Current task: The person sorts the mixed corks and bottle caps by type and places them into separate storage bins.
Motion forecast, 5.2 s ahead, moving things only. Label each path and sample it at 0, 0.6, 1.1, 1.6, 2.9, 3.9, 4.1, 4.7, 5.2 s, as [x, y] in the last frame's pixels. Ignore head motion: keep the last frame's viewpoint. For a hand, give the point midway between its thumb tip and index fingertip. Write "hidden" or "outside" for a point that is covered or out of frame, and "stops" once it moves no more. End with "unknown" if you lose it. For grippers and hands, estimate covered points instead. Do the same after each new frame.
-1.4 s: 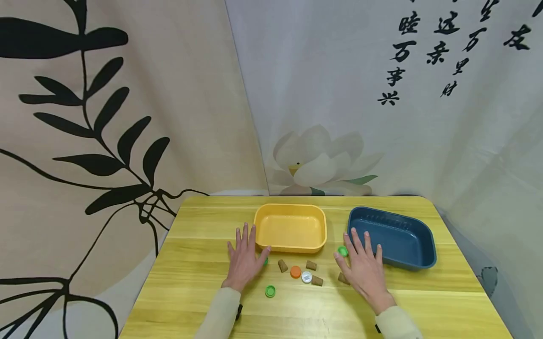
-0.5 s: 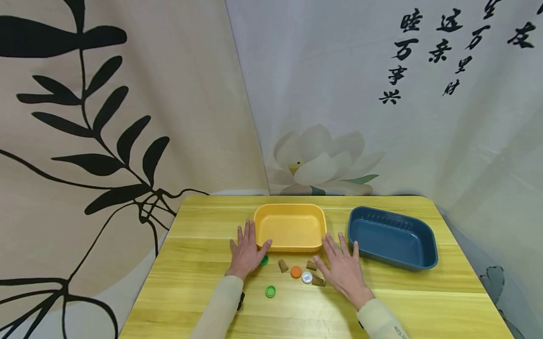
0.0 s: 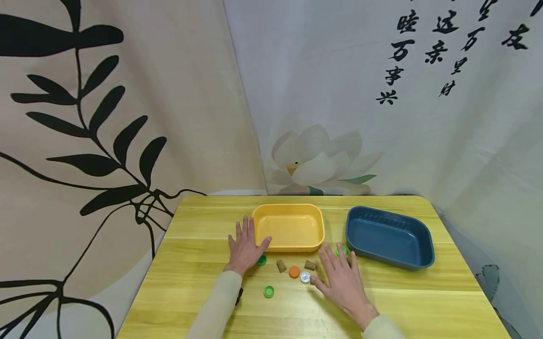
brown cork: [313, 281] [313, 281] [317, 281] [318, 254] [300, 246] stops
right hand: [310, 264] [310, 283] [315, 283] [314, 257] [312, 238] [332, 275] [333, 277] [337, 282] [338, 281]

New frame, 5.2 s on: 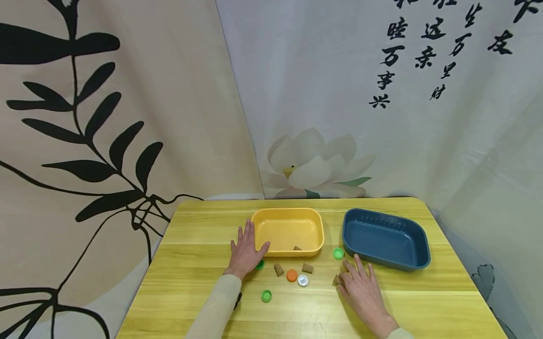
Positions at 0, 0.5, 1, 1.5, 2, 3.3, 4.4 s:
brown cork: [338, 280] [330, 270] [316, 249] [305, 234] [297, 233] [297, 241] [297, 241]
right hand: [335, 283] [326, 273] [311, 253] [300, 237] [292, 235] [329, 255] [335, 267]

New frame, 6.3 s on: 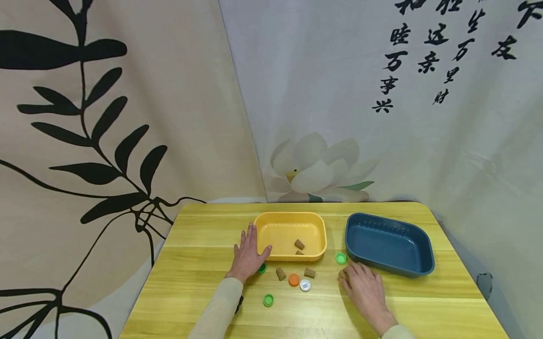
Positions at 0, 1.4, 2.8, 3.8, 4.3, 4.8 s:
brown cork: [343, 276] [309, 240] stops
right hand: [337, 276] [303, 240] [315, 239] [319, 257] [336, 253] [381, 249]

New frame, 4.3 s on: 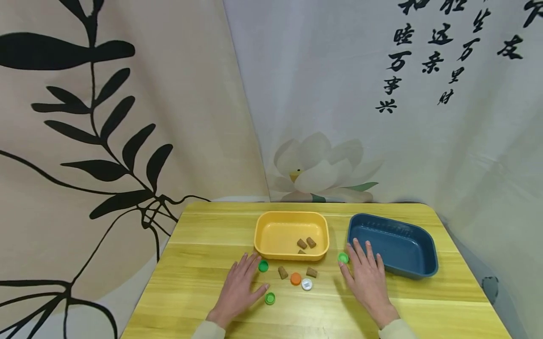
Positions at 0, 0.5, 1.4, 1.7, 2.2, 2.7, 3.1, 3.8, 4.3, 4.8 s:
green bottle cap: [270, 299] [270, 299] [279, 292] [311, 276] [359, 257] [369, 248] [364, 249] stops
left hand: [260, 271] [274, 287] [277, 292] [307, 277] [355, 258] [364, 249] [364, 250] [337, 249] [339, 261] [339, 261]
right hand: [338, 253] [383, 250] [417, 251] stops

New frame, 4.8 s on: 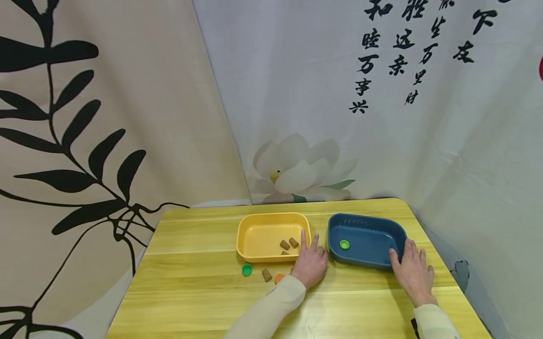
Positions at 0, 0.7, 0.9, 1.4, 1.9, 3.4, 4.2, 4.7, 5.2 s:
light green bottle cap: [325, 259] [327, 262] [327, 263] [326, 257] [328, 253] [348, 262] stops
dark blue plastic bin: [367, 241] [367, 241] [368, 241] [363, 243] hidden [357, 246] stops
left hand: [320, 258] [318, 261] [319, 261] [320, 257] [323, 253] [346, 251] [332, 246] [309, 249] [283, 256]

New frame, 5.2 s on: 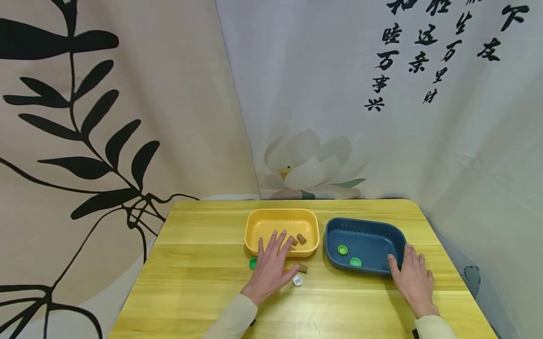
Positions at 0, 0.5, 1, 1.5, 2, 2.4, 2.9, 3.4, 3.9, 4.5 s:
white bottle cap: [298, 280] [298, 280] [298, 280] [298, 280] [298, 282] [305, 283] [325, 271] [340, 259] [350, 251] [349, 253]
left hand: [291, 252] [289, 270] [295, 278] [295, 278] [294, 280] [301, 281] [319, 270] [335, 258] [345, 251] [344, 252]

